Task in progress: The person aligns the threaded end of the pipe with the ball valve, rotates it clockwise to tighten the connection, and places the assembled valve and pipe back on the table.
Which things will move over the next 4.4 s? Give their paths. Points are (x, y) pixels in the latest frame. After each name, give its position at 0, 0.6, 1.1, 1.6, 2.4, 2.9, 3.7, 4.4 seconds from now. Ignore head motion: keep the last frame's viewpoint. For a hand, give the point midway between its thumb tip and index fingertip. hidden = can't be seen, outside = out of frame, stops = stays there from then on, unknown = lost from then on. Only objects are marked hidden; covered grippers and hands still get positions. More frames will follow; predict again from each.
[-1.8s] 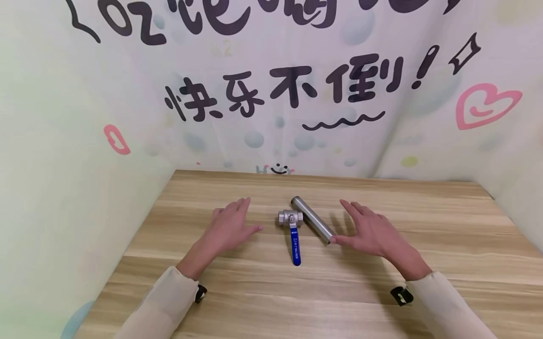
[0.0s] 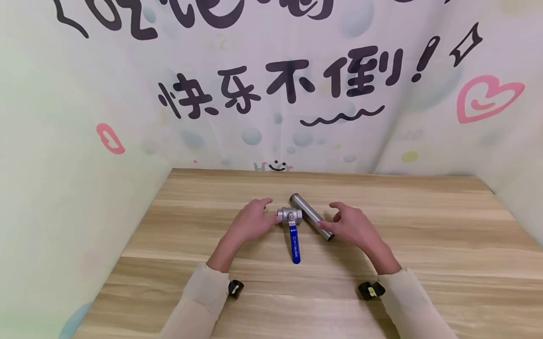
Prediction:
metal ball valve with blue handle: (291, 218) (291, 218) (291, 218) (291, 217) (289, 222) (288, 223) (282, 218) (281, 211)
threaded steel pipe: (312, 217) (312, 217) (311, 215) (313, 214) (313, 213) (316, 213) (323, 205) (325, 202)
left hand: (275, 207) (277, 211) (282, 215) (281, 217) (282, 222) (280, 230) (280, 219) (277, 208)
right hand: (323, 214) (321, 220) (319, 223) (320, 226) (322, 226) (325, 224) (333, 208) (341, 196)

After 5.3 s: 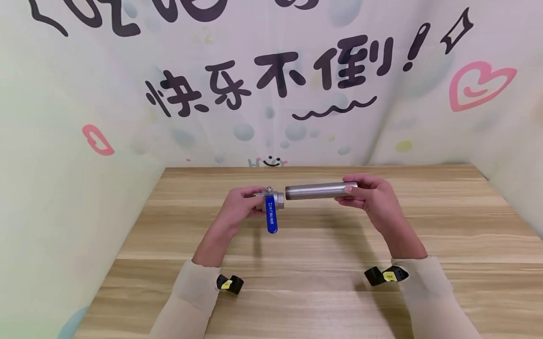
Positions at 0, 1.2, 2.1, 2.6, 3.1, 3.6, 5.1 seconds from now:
metal ball valve with blue handle: (271, 202) (267, 196) (266, 193) (265, 190) (266, 189) (269, 189) (271, 191)
left hand: (266, 195) (265, 190) (263, 186) (261, 184) (263, 181) (264, 183) (267, 185)

